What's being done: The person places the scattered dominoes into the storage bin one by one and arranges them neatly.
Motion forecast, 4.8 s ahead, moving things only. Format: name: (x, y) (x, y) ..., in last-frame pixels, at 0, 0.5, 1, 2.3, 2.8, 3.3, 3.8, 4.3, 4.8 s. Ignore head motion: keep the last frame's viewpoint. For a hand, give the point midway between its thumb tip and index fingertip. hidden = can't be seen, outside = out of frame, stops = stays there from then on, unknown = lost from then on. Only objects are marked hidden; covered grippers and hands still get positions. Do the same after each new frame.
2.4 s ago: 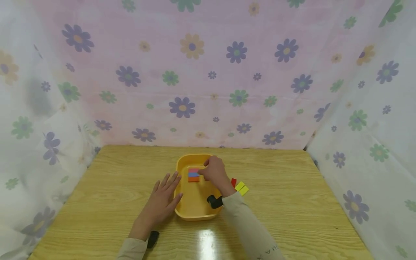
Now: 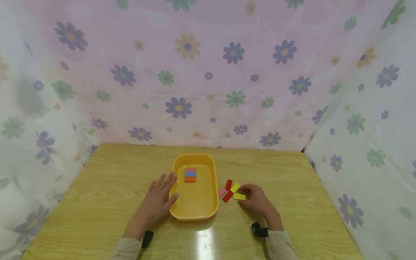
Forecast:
yellow domino: (239, 196) (238, 197) (238, 199) (229, 196) (219, 196) (202, 189) (190, 178) (188, 177) (189, 189)
right hand: (234, 196) (234, 199) (234, 200) (228, 195) (217, 194) (202, 186) (191, 174) (186, 173) (188, 182)

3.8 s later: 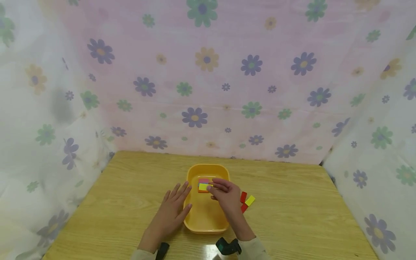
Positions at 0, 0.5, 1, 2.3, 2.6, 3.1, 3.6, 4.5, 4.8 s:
yellow domino: (205, 187) (202, 186) (203, 198) (203, 195) stops
right hand: (206, 183) (200, 182) (202, 191) (204, 193) (203, 192) (204, 192) (205, 185) (235, 180) (246, 184)

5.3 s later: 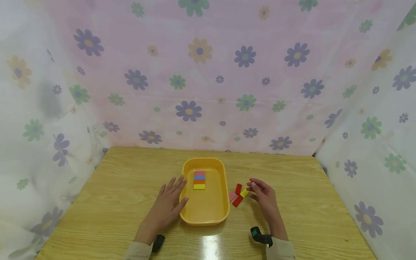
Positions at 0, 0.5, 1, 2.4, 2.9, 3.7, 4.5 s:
yellow domino: (244, 193) (244, 193) (245, 191) (248, 196) (250, 198) (246, 202) (238, 207)
right hand: (247, 181) (250, 185) (243, 191) (243, 197) (245, 198) (241, 203) (234, 205)

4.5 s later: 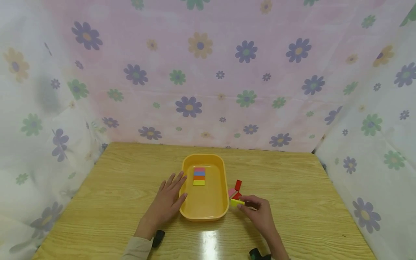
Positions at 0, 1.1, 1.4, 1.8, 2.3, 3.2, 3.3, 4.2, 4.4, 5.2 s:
yellow domino: (237, 204) (223, 197) (215, 194) (207, 187) (201, 182) (200, 188) stops
right hand: (234, 202) (223, 194) (215, 190) (207, 183) (200, 178) (199, 185) (199, 185) (199, 183) (199, 182) (232, 172)

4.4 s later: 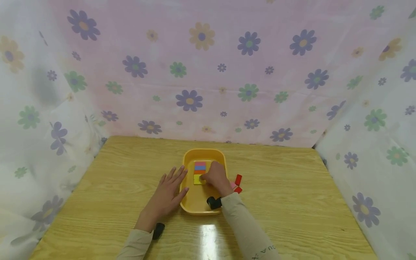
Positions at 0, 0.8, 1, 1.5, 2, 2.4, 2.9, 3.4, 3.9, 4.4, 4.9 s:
red domino: (239, 179) (239, 179) (239, 179) (239, 181) (241, 184) (242, 184) (245, 181) (247, 182) (244, 179) (233, 183) (227, 183)
right hand: (199, 177) (233, 167) (233, 175) (235, 181) (236, 185) (236, 184) (238, 181) (241, 179) (241, 177) (232, 179) (226, 180)

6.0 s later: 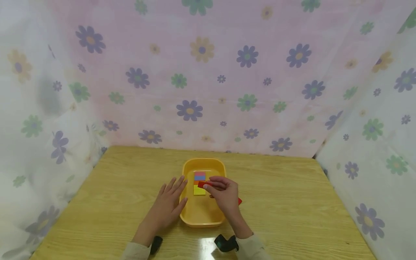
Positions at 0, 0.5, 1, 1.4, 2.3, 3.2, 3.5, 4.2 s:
red domino: (204, 185) (198, 199) (198, 199) (200, 200) (200, 197) stops
right hand: (203, 181) (196, 194) (196, 194) (198, 197) (201, 194) (200, 185) (212, 171) (232, 184)

